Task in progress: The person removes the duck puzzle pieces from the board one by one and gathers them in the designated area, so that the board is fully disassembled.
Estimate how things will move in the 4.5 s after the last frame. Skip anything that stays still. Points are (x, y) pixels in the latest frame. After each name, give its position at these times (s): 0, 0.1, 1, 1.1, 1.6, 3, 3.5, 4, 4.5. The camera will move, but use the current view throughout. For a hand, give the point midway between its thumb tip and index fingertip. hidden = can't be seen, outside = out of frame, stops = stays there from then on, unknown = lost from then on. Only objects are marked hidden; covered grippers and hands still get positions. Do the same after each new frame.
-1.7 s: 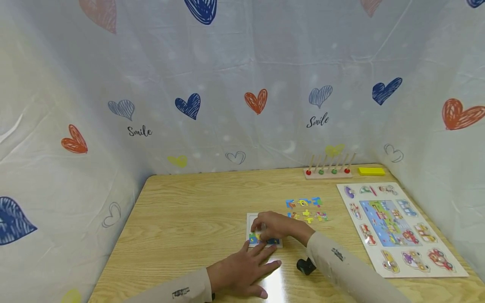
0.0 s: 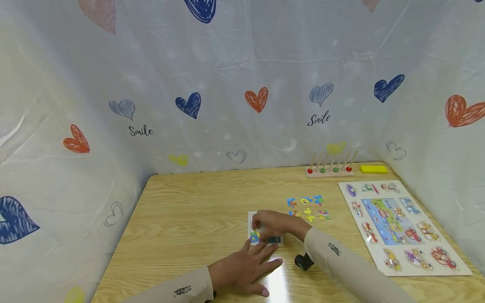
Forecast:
blue-green corner puzzle piece: (255, 237) (255, 237) (254, 236) (254, 236) (254, 237) (283, 222) (295, 225) (299, 230) (298, 231)
right hand: (255, 236) (255, 237) (254, 233) (253, 232) (248, 233) (280, 219) (294, 221) (297, 227) (298, 231)

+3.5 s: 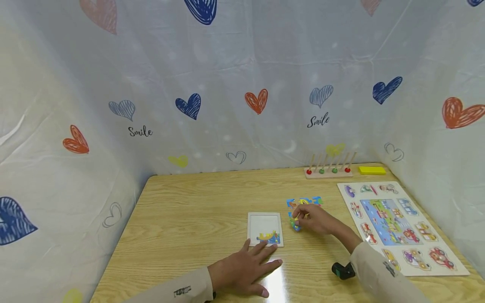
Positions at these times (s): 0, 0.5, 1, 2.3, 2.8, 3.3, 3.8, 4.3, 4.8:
right hand: (293, 221) (296, 228) (298, 231) (297, 233) (297, 233) (295, 231) (286, 230) (276, 229) (267, 232)

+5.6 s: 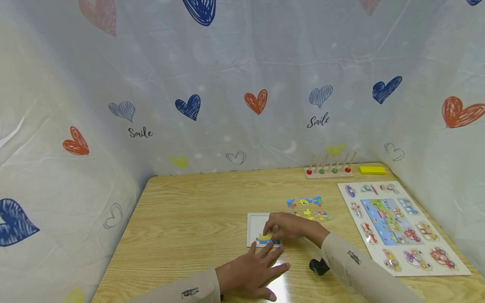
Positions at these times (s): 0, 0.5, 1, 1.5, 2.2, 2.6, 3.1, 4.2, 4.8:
yellow-blue edge puzzle piece: (264, 239) (265, 239) (264, 239) (265, 239) (264, 238) (263, 238) (263, 237) (269, 225) (277, 222)
right hand: (266, 239) (268, 238) (267, 240) (263, 240) (262, 240) (259, 238) (259, 239) (264, 228) (271, 223)

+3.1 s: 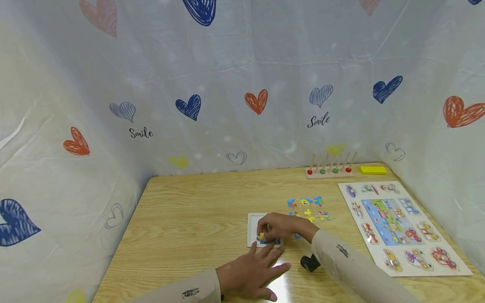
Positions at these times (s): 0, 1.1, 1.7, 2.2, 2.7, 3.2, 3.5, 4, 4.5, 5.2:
yellow-blue edge puzzle piece: (264, 237) (270, 225) (277, 222) (283, 220) (288, 219) (295, 218) (298, 219) (303, 222) (310, 227) (312, 230)
right hand: (260, 239) (265, 228) (272, 223) (277, 221) (285, 220) (292, 218) (297, 219) (303, 222) (309, 225) (314, 229)

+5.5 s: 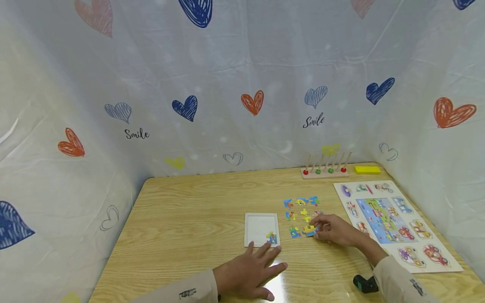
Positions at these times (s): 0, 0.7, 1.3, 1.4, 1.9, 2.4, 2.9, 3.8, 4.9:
right hand: (310, 231) (310, 233) (311, 232) (311, 232) (310, 231) (307, 228) (304, 228) (293, 229) (270, 237)

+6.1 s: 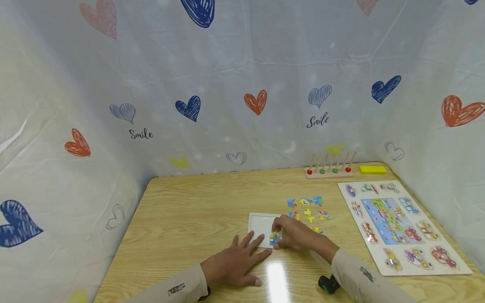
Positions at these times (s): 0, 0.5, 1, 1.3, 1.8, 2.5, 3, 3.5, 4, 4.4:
blue corner puzzle piece with yellow tab: (275, 238) (275, 238) (274, 239) (274, 239) (272, 237) (282, 230) (293, 225) (303, 230) (313, 230) (324, 227)
right hand: (272, 240) (271, 240) (272, 241) (272, 240) (269, 239) (278, 226) (290, 224) (299, 230) (309, 230) (321, 224)

